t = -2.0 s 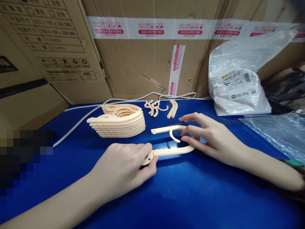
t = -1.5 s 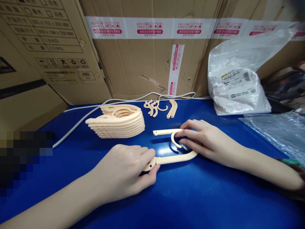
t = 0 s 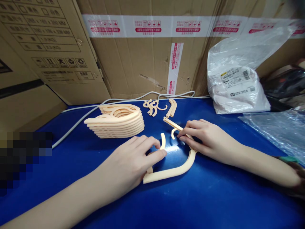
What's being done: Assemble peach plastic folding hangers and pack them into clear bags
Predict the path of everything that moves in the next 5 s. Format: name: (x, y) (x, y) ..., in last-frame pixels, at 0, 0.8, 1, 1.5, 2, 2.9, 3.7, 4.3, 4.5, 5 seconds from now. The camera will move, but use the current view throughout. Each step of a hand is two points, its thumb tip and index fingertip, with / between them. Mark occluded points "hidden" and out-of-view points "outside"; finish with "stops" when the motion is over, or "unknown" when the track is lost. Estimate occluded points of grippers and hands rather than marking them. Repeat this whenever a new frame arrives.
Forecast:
peach plastic folding hanger: (180, 160) (182, 159) (182, 157) (182, 155) (182, 154) (177, 153) (172, 158) (167, 161) (166, 162) (158, 160)
left hand: (146, 156)/(164, 157) (152, 165)/(171, 164) (165, 182)/(171, 162) (164, 171)/(172, 166) (164, 172)/(175, 170) (151, 158)/(172, 152) (158, 158)/(161, 150) (164, 165)/(170, 154) (161, 164)/(171, 155) (151, 152)/(157, 157)
right hand: (183, 138)/(179, 140) (183, 138)/(186, 142) (182, 139)/(184, 142) (181, 141)/(181, 142) (181, 142)/(179, 143) (182, 145)/(181, 146) (177, 170)/(180, 162) (182, 178)/(179, 173) (180, 174)/(176, 174) (179, 157)/(175, 151)

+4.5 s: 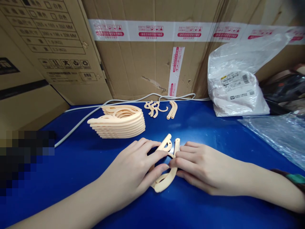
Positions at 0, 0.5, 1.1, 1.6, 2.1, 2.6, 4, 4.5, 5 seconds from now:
peach plastic folding hanger: (167, 162) (159, 161) (155, 157) (153, 157) (159, 156) (158, 156) (157, 156) (155, 154) (155, 151)
small curved peach hanger arm piece: hidden hidden hidden hidden hidden hidden (156, 109) (170, 108) (186, 133)
left hand: (162, 165)/(172, 156) (152, 152)/(158, 157) (148, 146)/(153, 149) (149, 149)/(154, 148) (169, 177)/(171, 163) (166, 175)/(163, 170) (166, 173)/(166, 167) (164, 167)/(164, 163) (162, 164)/(164, 162)
right hand: (180, 175)/(177, 174) (179, 158)/(176, 152) (179, 170)/(182, 168) (180, 166)/(177, 163) (182, 150)/(178, 149) (179, 142)/(177, 142) (151, 105)/(154, 106) (160, 106)/(164, 111) (178, 140)/(193, 146)

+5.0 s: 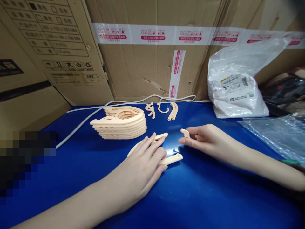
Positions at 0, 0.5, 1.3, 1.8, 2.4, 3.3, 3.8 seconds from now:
small curved peach hanger arm piece: (188, 134) (190, 137) (184, 146) (185, 145) (185, 146) (189, 150) (189, 152)
left hand: (165, 165)/(166, 162) (167, 166)/(166, 161) (166, 164)/(166, 162) (165, 163)/(167, 160) (165, 160)/(169, 156) (164, 162)/(168, 158) (164, 162)/(167, 159)
right hand: (180, 141)/(195, 147) (187, 142)/(193, 148) (185, 148)/(182, 149) (187, 150)/(185, 153) (184, 149)/(181, 154) (182, 155)/(179, 160) (182, 155)/(179, 159)

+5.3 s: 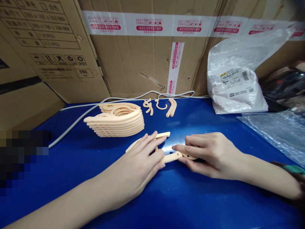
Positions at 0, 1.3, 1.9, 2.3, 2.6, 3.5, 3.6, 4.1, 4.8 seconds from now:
peach plastic folding hanger: (157, 150) (158, 159) (155, 160) (155, 158) (155, 158) (154, 163) stops
small curved peach hanger arm piece: (191, 156) (196, 170) (201, 169) (200, 167) (195, 157) (167, 168) (166, 169) (162, 177) (160, 177)
left hand: (162, 165)/(164, 162) (164, 163)/(166, 160) (156, 153)/(164, 137) (157, 152)/(162, 133) (157, 152)/(161, 133) (157, 149)/(161, 137) (157, 150)/(161, 138) (155, 146)/(162, 136) (154, 144)/(164, 138)
right hand: (183, 158)/(175, 153) (184, 175)/(181, 168) (185, 189)/(177, 164) (182, 182)/(173, 160) (185, 162)/(178, 146) (181, 207)/(170, 181) (181, 207)/(170, 184) (182, 202)/(171, 190) (183, 196)/(168, 187)

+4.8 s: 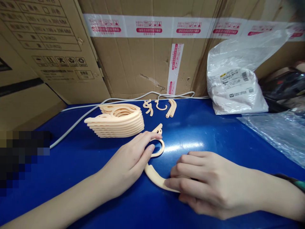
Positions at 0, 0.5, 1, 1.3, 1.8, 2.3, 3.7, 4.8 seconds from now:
peach plastic folding hanger: (154, 162) (155, 156) (159, 153) (160, 153) (161, 158) (174, 159) (138, 127) (113, 108)
left hand: (154, 145)/(163, 139) (155, 146)/(164, 141) (154, 146)/(164, 135) (154, 145)/(164, 134) (147, 145)/(162, 139) (160, 166)/(168, 140) (137, 145)/(141, 94) (111, 113)/(117, 93)
right hand: (182, 196)/(168, 188) (184, 181)/(166, 177) (184, 153)/(169, 149) (182, 154)/(171, 147) (181, 152)/(172, 145) (177, 180)/(166, 146) (185, 157)/(170, 133) (182, 174)/(167, 140)

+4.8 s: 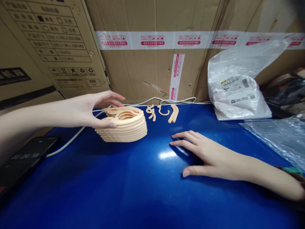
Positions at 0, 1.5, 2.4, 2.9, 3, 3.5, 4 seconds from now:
left hand: (118, 120)/(124, 101) (122, 126)/(127, 102) (126, 127)/(132, 102) (128, 121)/(134, 92) (135, 114)/(140, 90) (164, 163)/(168, 149) (108, 107)/(110, 95)

